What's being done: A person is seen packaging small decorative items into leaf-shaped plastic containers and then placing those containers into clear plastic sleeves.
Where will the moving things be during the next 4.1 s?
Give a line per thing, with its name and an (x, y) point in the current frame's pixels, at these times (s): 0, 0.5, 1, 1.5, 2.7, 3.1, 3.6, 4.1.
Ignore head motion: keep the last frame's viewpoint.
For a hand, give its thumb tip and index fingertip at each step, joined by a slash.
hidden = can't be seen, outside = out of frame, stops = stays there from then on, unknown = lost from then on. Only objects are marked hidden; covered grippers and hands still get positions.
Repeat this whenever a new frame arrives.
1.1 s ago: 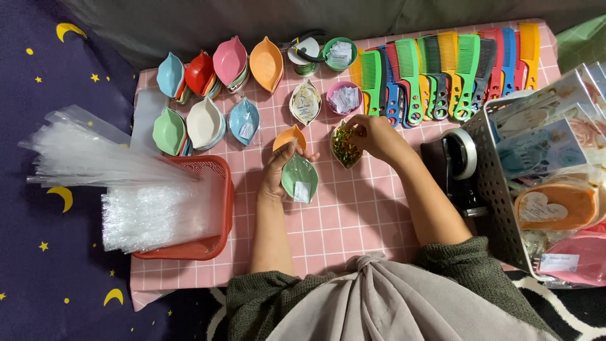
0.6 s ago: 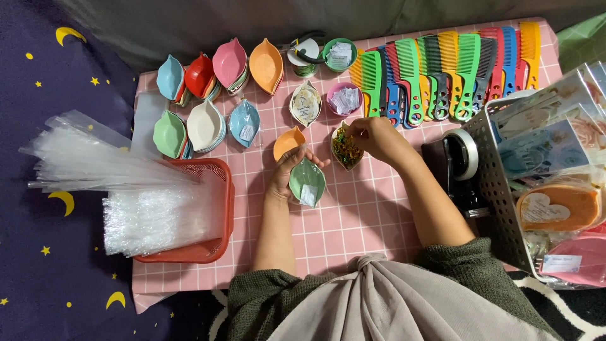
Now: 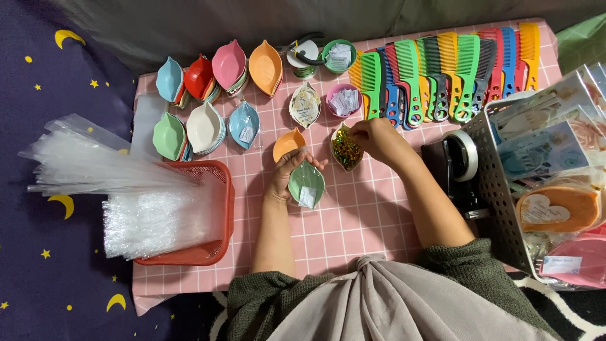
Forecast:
green leaf-shaped dish in clear plastic sleeve: (306, 184) (305, 184) (311, 182) (314, 166) (310, 129) (329, 142) (335, 140) (322, 128)
left hand: (303, 152)/(309, 160) (303, 152)/(309, 160) (307, 149)/(315, 156) (316, 127)/(323, 132) (310, 105)/(318, 101) (321, 118)/(327, 125) (319, 120)/(326, 113) (317, 117)/(324, 106)
right hand: (355, 138)/(349, 134) (351, 149)/(356, 152) (353, 148)/(358, 149) (353, 138)/(352, 135) (331, 120)/(337, 117) (325, 120)/(332, 119) (327, 113)/(327, 117) (322, 119)/(324, 118)

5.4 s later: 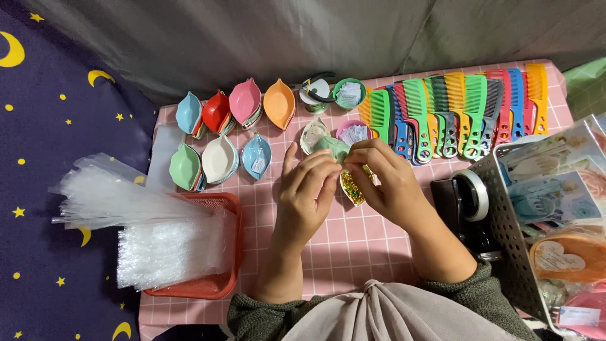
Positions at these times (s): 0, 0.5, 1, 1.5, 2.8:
green leaf-shaped dish in clear plastic sleeve: (331, 150) (333, 151) (337, 175) (345, 186) (346, 208)
gold twist tie: hidden hidden (336, 160) (342, 168) (327, 177)
left hand: (335, 169)/(339, 168) (326, 165)/(331, 160) (329, 163)/(331, 161) (336, 164)/(340, 165) (321, 170)/(316, 166)
right hand: (349, 162)/(347, 164) (342, 161)/(342, 163) (343, 158)/(339, 160) (346, 162)/(343, 164) (329, 180)/(325, 180)

